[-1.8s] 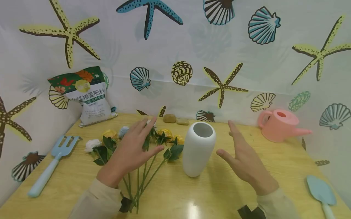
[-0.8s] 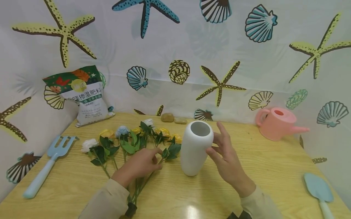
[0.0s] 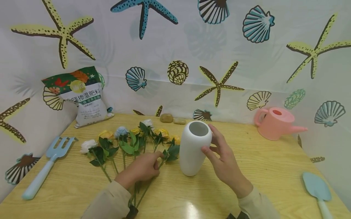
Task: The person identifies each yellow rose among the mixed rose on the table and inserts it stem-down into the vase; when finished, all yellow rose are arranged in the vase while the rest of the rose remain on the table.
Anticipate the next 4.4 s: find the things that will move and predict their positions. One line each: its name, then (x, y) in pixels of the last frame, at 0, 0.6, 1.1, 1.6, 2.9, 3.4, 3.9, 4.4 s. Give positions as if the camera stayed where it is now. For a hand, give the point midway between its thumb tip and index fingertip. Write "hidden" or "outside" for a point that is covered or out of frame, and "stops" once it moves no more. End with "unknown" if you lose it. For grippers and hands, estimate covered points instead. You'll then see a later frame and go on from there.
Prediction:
yellow rose: (174, 141) (177, 128) (154, 104) (111, 92) (135, 85) (159, 91) (168, 95) (178, 103)
left hand: (158, 160) (161, 150) (153, 131) (136, 112) (165, 109) (179, 116) (182, 121) (182, 122)

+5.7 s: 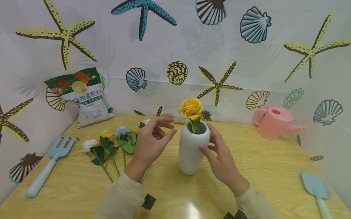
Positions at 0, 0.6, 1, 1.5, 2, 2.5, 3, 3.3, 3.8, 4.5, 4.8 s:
yellow rose: hidden (161, 133) (161, 133) (162, 133) (165, 125) (160, 103) (115, 84) (87, 81) (75, 80) (122, 86) (144, 85)
left hand: (169, 125) (156, 143) (153, 150) (152, 152) (156, 148) (157, 133) (142, 113) (134, 106) (131, 104) (161, 113) (170, 114)

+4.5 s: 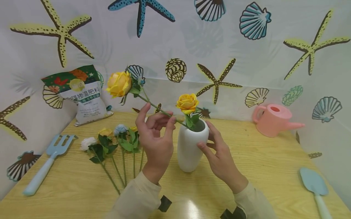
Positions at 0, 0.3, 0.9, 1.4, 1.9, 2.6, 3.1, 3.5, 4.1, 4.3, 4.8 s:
yellow rose: (120, 84) (141, 83) (159, 90) (182, 108) (180, 108) (183, 110) stops
yellow rose: (133, 129) (133, 129) (133, 129) (133, 129) (133, 129) (133, 129) (133, 129) (133, 129) (134, 128) (131, 126) (126, 106)
left hand: (160, 111) (168, 112) (177, 118) (173, 118) (175, 118) (158, 123) (134, 146) (133, 151) (131, 150) (128, 148) (125, 132)

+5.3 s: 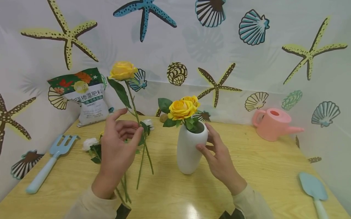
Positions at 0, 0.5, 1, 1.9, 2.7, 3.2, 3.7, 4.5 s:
yellow rose: (123, 72) (102, 55) (105, 58) (158, 96) (161, 112) (157, 102) (123, 97) (157, 104)
left hand: (133, 118) (146, 113) (156, 105) (175, 118) (176, 122) (174, 117) (163, 117) (177, 124)

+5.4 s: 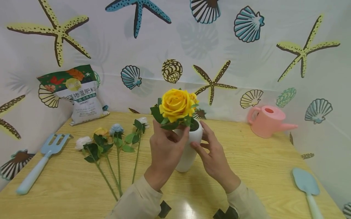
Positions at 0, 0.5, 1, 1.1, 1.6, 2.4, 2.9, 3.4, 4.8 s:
yellow rose: (177, 105) (176, 106) (180, 108) (180, 109) (185, 110) (188, 113) stops
yellow rose: (100, 132) (100, 132) (100, 132) (100, 132) (100, 132) (100, 132) (100, 132) (99, 133) (110, 26)
left hand: (176, 121) (173, 119) (172, 119) (171, 119) (170, 122) (119, 136) (109, 153) (111, 155) (160, 106)

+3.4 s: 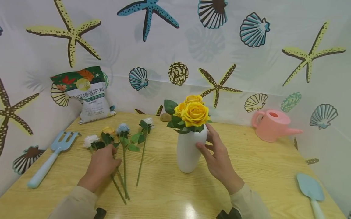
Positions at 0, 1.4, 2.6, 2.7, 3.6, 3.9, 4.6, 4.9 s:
yellow rose: (108, 131) (129, 31) (173, 28) (170, 27) (185, 14) (180, 27) (184, 35) (185, 52)
left hand: (118, 153) (170, 105) (183, 54) (182, 52) (195, 81) (194, 87) (196, 94) (194, 95)

